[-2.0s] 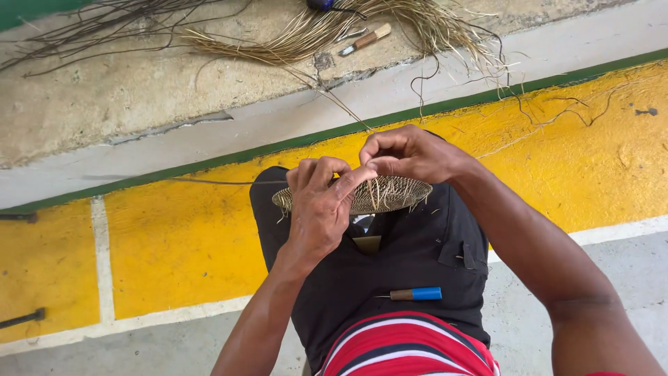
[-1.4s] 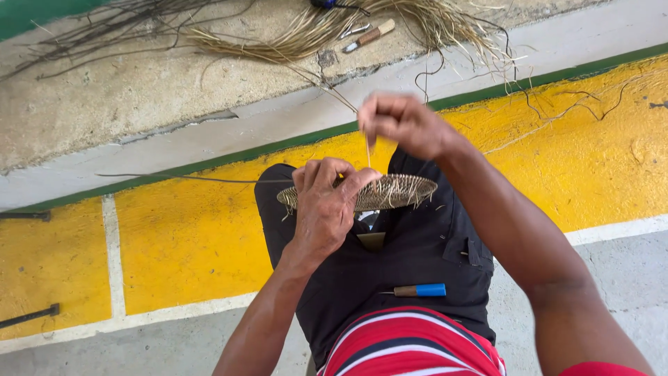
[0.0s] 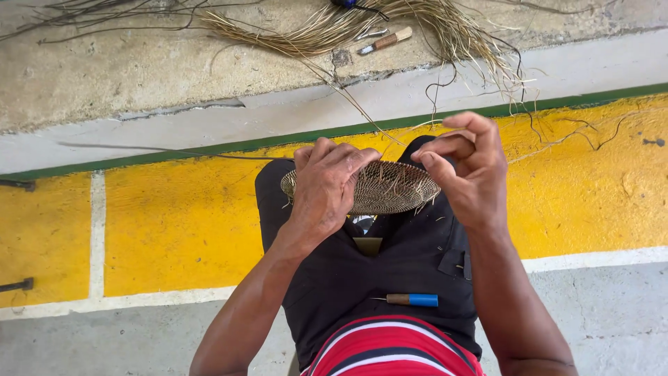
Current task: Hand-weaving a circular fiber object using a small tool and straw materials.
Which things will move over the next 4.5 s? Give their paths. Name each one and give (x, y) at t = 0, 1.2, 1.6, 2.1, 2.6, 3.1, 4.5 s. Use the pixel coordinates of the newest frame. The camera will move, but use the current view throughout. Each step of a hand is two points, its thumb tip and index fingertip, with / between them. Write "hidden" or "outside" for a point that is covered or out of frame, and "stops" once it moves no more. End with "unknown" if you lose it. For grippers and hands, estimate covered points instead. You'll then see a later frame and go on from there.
round woven fiber disc: (360, 188) (345, 213) (350, 215) (348, 214) (359, 207) (350, 192) (344, 188)
left hand: (361, 171)/(377, 154) (344, 239)/(334, 226) (337, 236)/(326, 220) (365, 244)/(345, 231) (367, 210)/(358, 201) (359, 177)/(356, 164) (350, 169)/(369, 147)
right hand: (417, 161)/(425, 137) (396, 231)/(398, 222) (388, 250)/(384, 238) (383, 236)/(383, 227) (390, 205)/(391, 196) (365, 142)/(365, 148) (374, 168)/(378, 163)

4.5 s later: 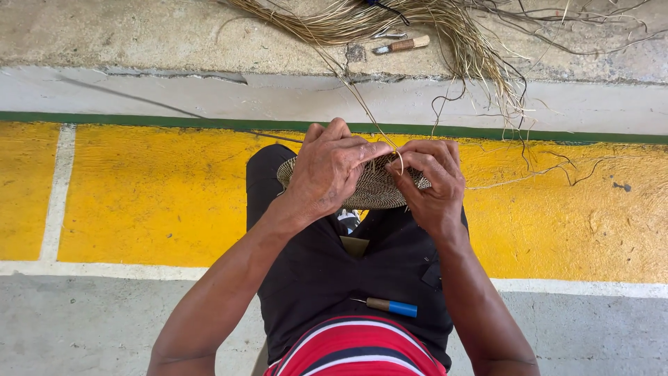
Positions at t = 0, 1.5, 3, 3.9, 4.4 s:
round woven fiber disc: (357, 182) (358, 185) (363, 200) (364, 200) (360, 195)
blue-handled awl: (389, 306) (392, 312) (401, 230) (401, 233) (399, 218)
left hand: (367, 164)/(391, 145) (381, 164)/(373, 148) (383, 208)/(378, 187) (384, 204)/(386, 168) (376, 205)/(380, 171)
right hand: (390, 168)/(397, 164) (400, 321)/(392, 294) (399, 237)/(393, 209) (400, 239)/(395, 200) (396, 221)/(392, 192)

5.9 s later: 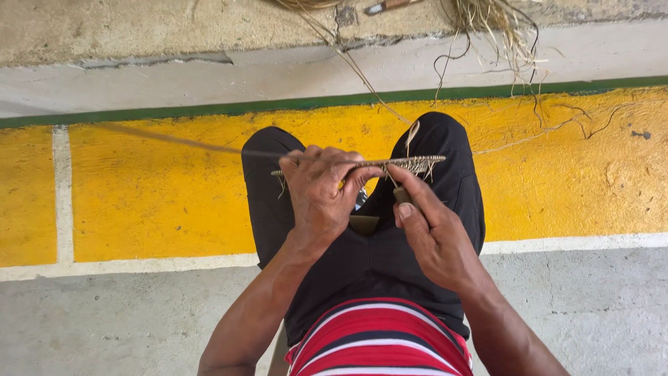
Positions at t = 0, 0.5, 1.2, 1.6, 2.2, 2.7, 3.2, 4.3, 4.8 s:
round woven fiber disc: (360, 167) (361, 169) (361, 174) (362, 171) (363, 173) (363, 172) (363, 172) (356, 201) (358, 204)
blue-handled awl: (405, 203) (404, 206) (400, 210) (399, 205) (398, 207) (395, 207) (392, 206) (402, 296) (402, 296)
left hand: (380, 178)/(364, 167) (379, 176)/(365, 164) (374, 175)/(365, 166) (375, 178)/(365, 167) (373, 177)/(365, 169) (371, 173)/(361, 162) (364, 173)/(360, 162) (326, 204)/(323, 193) (374, 240)/(376, 227)
right hand: (402, 210)/(393, 177) (400, 210)/(393, 173) (393, 211)/(386, 174) (393, 214)/(386, 175) (390, 213)/(385, 176) (391, 211)/(384, 172) (389, 209)/(380, 170) (411, 215)/(420, 195) (398, 237)/(403, 221)

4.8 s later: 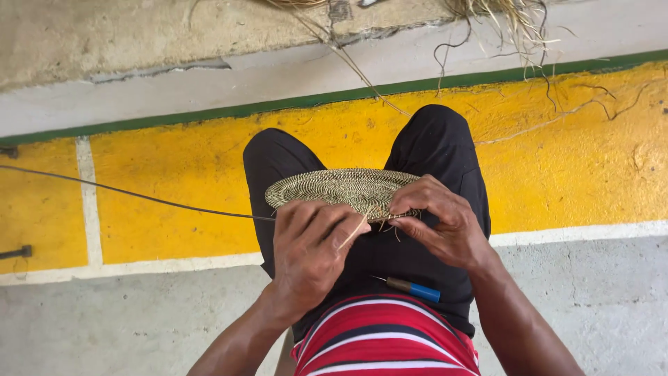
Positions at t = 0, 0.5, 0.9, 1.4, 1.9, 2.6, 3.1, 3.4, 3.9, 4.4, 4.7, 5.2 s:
round woven fiber disc: (347, 194) (343, 195) (339, 191) (341, 177) (339, 164) (338, 161) (333, 159) (334, 158) (334, 158) (353, 161) (356, 158) (359, 171)
left hand: (365, 230)/(364, 217) (350, 232)/(345, 221) (349, 216)/(350, 200) (346, 180)/(345, 172) (345, 153)/(372, 133) (348, 141)/(374, 120) (344, 137)/(368, 118) (341, 136)/(366, 116) (341, 141)/(368, 122) (348, 155)/(381, 135) (348, 156)/(378, 140) (351, 150)/(377, 132)
right hand: (392, 225)/(396, 208) (387, 232)/(383, 218) (386, 212)/(382, 200) (368, 152)/(370, 155) (409, 200)/(405, 189) (405, 175)/(407, 156) (378, 145)/(389, 143) (375, 143)/(384, 142) (377, 142)/(381, 133) (374, 113)/(370, 116) (372, 126)/(366, 126) (368, 114)/(368, 121)

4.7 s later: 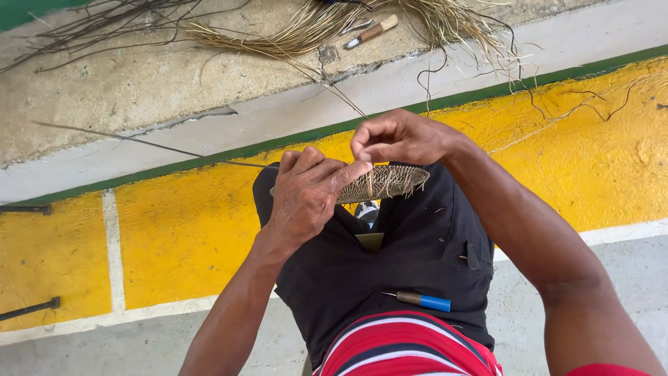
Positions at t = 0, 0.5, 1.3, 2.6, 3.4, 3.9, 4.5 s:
round woven fiber disc: (351, 184) (353, 195) (344, 197) (350, 198) (352, 198) (352, 196) (341, 193)
left hand: (344, 182)/(368, 166) (346, 176)/(366, 159) (342, 182)/(360, 156) (348, 187)/(363, 167) (347, 182)/(350, 163) (345, 187)/(351, 170) (341, 180)/(353, 157)
right hand: (364, 154)/(359, 155) (359, 144)/(361, 150) (393, 198)/(390, 193) (366, 160)/(356, 152) (353, 129)/(344, 126) (337, 128)/(355, 134) (374, 180)/(374, 166)

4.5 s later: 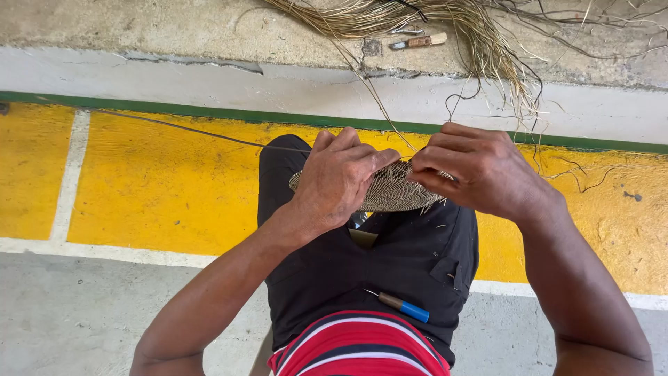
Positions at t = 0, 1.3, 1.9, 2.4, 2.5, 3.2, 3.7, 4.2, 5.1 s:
round woven fiber disc: (372, 186) (383, 200) (383, 195) (377, 191) (375, 192) (366, 189) (377, 198) (380, 199) (374, 195)
left hand: (375, 174)/(396, 155) (386, 182)/(412, 169) (390, 169)/(401, 159) (381, 165)/(399, 158) (384, 165)/(402, 156) (389, 170)/(407, 154) (388, 188)/(413, 175) (390, 178)/(393, 163) (388, 173)/(398, 162)
right hand: (412, 184)/(417, 170) (409, 170)/(399, 163) (404, 125)/(419, 139) (417, 160)/(406, 161) (419, 176)/(407, 170) (409, 171)/(419, 166) (410, 170)/(399, 160) (409, 147)/(397, 150) (407, 190)/(403, 177)

